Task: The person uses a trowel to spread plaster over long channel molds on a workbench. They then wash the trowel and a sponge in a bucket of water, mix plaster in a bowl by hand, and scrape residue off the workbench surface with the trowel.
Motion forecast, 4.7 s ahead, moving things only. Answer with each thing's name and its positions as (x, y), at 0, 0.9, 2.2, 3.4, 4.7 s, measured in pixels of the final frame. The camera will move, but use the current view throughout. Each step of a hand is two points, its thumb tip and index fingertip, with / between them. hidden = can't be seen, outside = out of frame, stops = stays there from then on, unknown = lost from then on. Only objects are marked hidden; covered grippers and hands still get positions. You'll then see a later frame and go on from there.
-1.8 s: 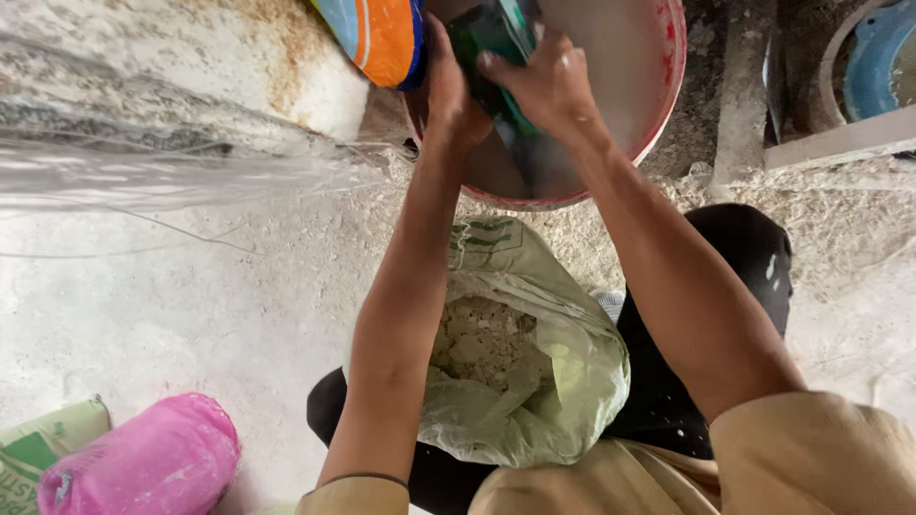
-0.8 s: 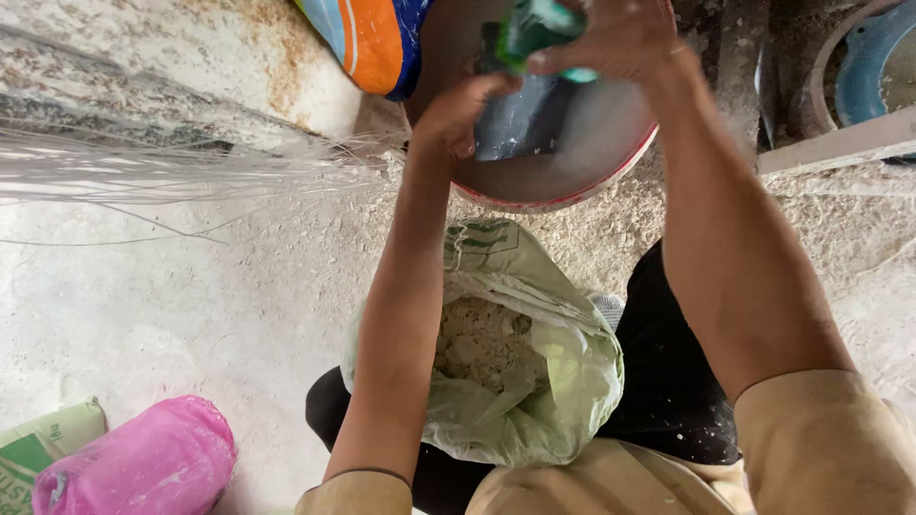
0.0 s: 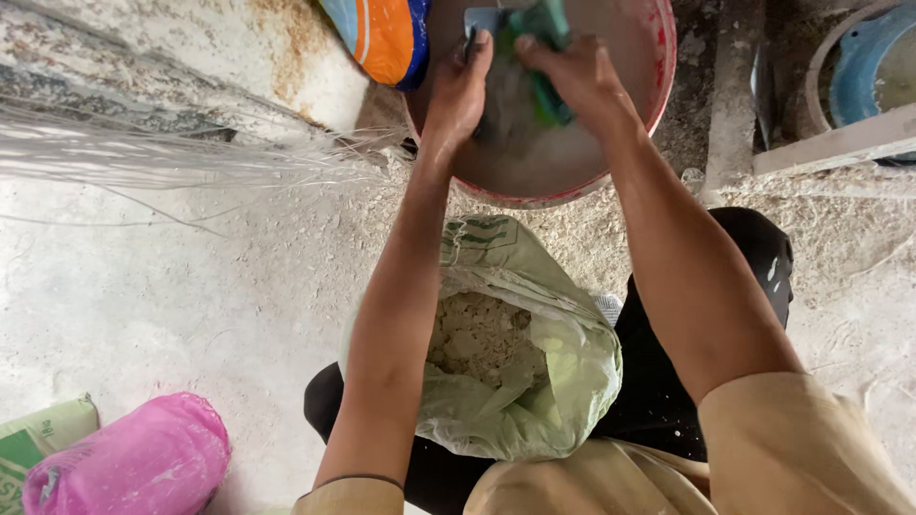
dark flat rectangular trowel blade: (497, 64) (509, 80) (525, 86) (530, 113) (521, 70)
green scrubbing sponge with handle: (544, 57) (567, 62) (545, 22) (532, 37) (562, 35)
left hand: (487, 25)/(499, 44) (476, 31)/(477, 57) (518, 67)/(517, 18) (520, 52)/(522, 2) (487, 28)/(501, 51)
right hand: (521, 53)/(527, 71) (539, 9)/(548, 4) (530, 15)/outside outside/(537, 10) (532, 7)/outside

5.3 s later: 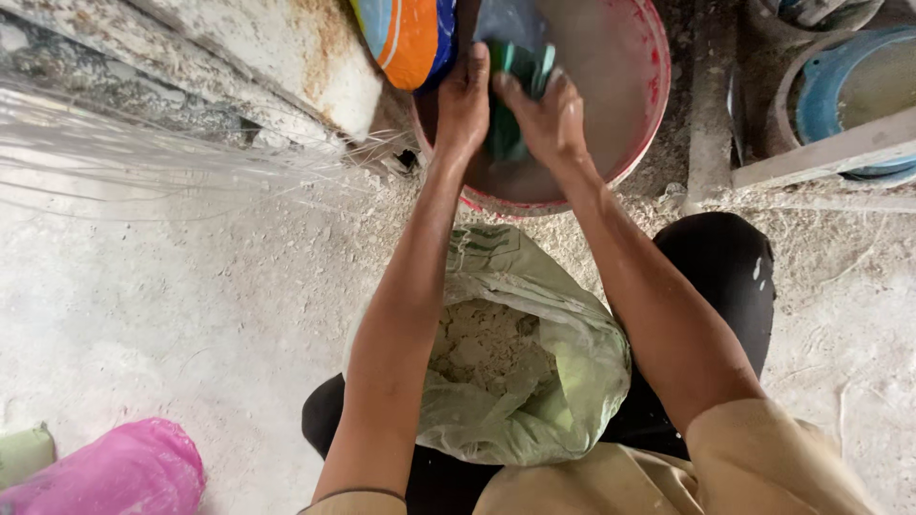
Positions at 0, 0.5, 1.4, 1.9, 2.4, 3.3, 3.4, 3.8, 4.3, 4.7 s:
dark flat rectangular trowel blade: (507, 50) (548, 67) (506, 64) (510, 63) (509, 63) (529, 57) (534, 54) (511, 126) (496, 103) (511, 88)
green scrubbing sponge with handle: (517, 93) (573, 56) (521, 94) (519, 64) (524, 94) (566, 53) (566, 50) (532, 76) (545, 69) (568, 47)
left hand: (484, 38)/(492, 40) (538, 87)/(529, 85) (499, 49)/(509, 65) (499, 61)/(497, 71) (499, 54)/(497, 71) (527, 95)/(539, 57) (538, 117)/(531, 54) (475, 44)/(479, 76) (495, 59)/(479, 65) (501, 62)/(491, 49)
right hand: (518, 60)/(540, 60) (603, 1)/(576, 19) (517, 48)/(538, 64) (517, 22)/(533, 40) (535, 54)/(551, 60) (547, 3)/(553, 40) outside/(559, 22) (503, 99)/(529, 3) (513, 80)/(555, 3) (535, 30)/(572, 5)

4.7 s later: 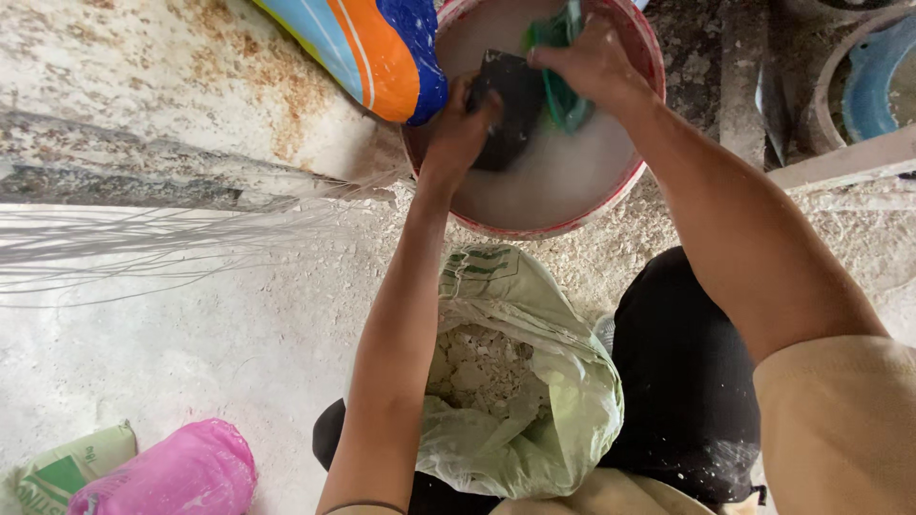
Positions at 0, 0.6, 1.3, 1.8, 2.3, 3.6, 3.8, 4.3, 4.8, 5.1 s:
dark flat rectangular trowel blade: (505, 109) (500, 121) (497, 74) (548, 37) outside hidden hidden hidden hidden hidden
green scrubbing sponge with handle: (558, 64) (528, 81) hidden hidden hidden hidden hidden hidden hidden hidden
left hand: (490, 86)/(482, 71) (466, 68)/(481, 65) (495, 85)/(483, 67) (509, 166)/(510, 136) (380, 331)/(372, 308) unknown
right hand: (518, 53)/(562, 18) (489, 73)/(542, 53) (527, 63)/(528, 98) (556, 66)/(562, 67) (506, 155)/(543, 207) unknown

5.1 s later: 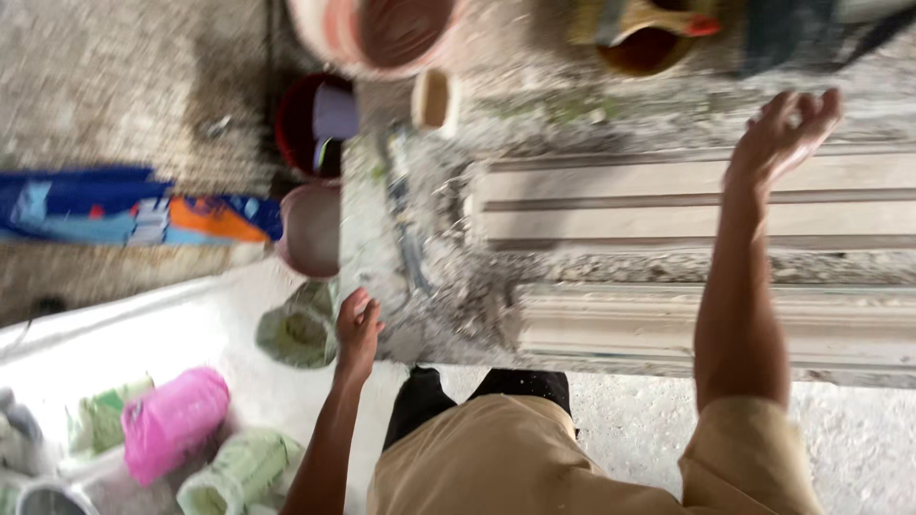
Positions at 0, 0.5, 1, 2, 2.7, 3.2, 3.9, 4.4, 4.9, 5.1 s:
left hand: (372, 303)/(363, 289) (293, 349)/(293, 334) (255, 322)/(253, 304) (304, 259)/(309, 256) (345, 224)/(340, 209) (345, 224)/(330, 205) (341, 216)/(323, 197) (348, 234)/(336, 214) stops
right hand: (790, 81)/(842, 67) (307, 340)/(312, 317) (269, 339)/(269, 335) (321, 253)/(321, 253) (326, 223)/(325, 223) (319, 204)/(323, 200) (316, 213)/(318, 207) (322, 210)/(324, 205) (323, 202)/(324, 200) (314, 207)/(315, 205)

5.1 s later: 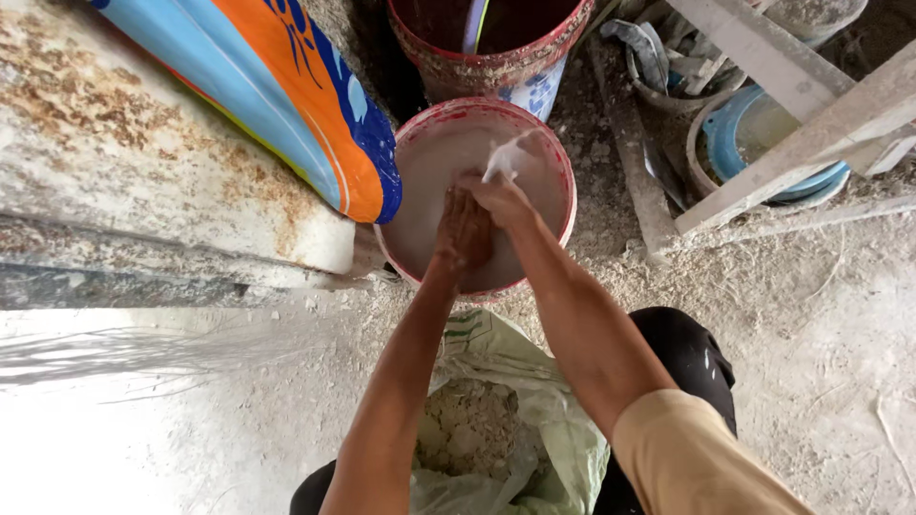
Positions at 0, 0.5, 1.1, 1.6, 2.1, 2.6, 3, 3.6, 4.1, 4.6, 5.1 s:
left hand: (500, 215)/(478, 193) (498, 218)/(480, 203) (492, 219)/(478, 214) (502, 217)/(455, 207) (477, 191)/(452, 171) (476, 175)/(458, 137) (480, 197)/(479, 163) (491, 208)/(489, 175) (481, 205)/(478, 172) (472, 225)/(471, 192) (473, 228)/(473, 195)
right hand: (449, 164)/(447, 166) (450, 152)/(455, 177) (435, 184)/(443, 180) (416, 154)/(446, 160) (403, 234)/(472, 189) (412, 216)/(436, 203) (443, 149)/(465, 140) (455, 157)/(472, 141) (445, 169)/(445, 151) (448, 175)/(457, 172) (447, 181)/(471, 153)

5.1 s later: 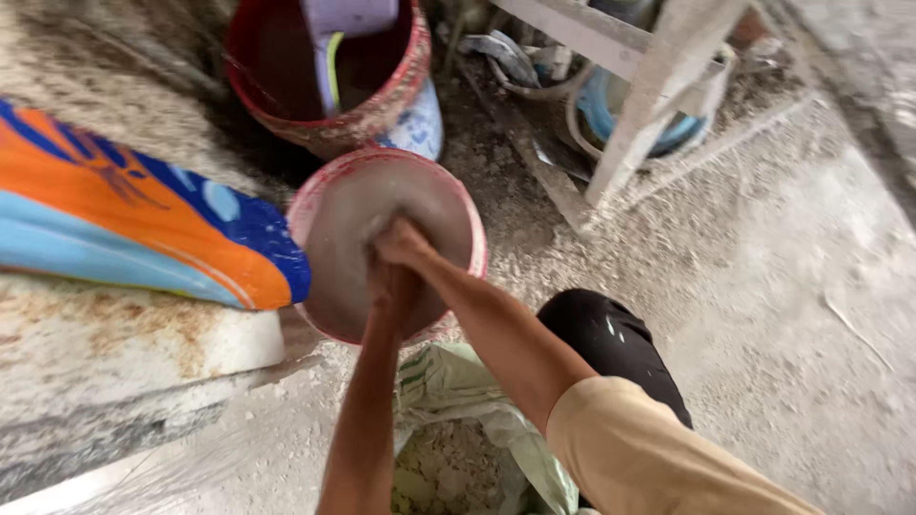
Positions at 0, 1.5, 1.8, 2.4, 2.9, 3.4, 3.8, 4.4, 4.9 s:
blue and orange printed cloth: (143, 215) (143, 215) (143, 215) (143, 215) (143, 215) outside outside hidden hidden
left hand: (412, 257)/(400, 227) (415, 243)/(405, 210) (417, 240)/(396, 212) (395, 211)/(373, 215) (369, 204)/(356, 205) (311, 285)/(306, 287) outside/(5, 259) unknown
right hand: (367, 223)/(382, 190) (359, 202)/(358, 189) (362, 200)/(357, 197) (362, 240)/(356, 245) (339, 187)/(338, 191) (17, 124)/(54, 79) outside/(38, 359) unknown

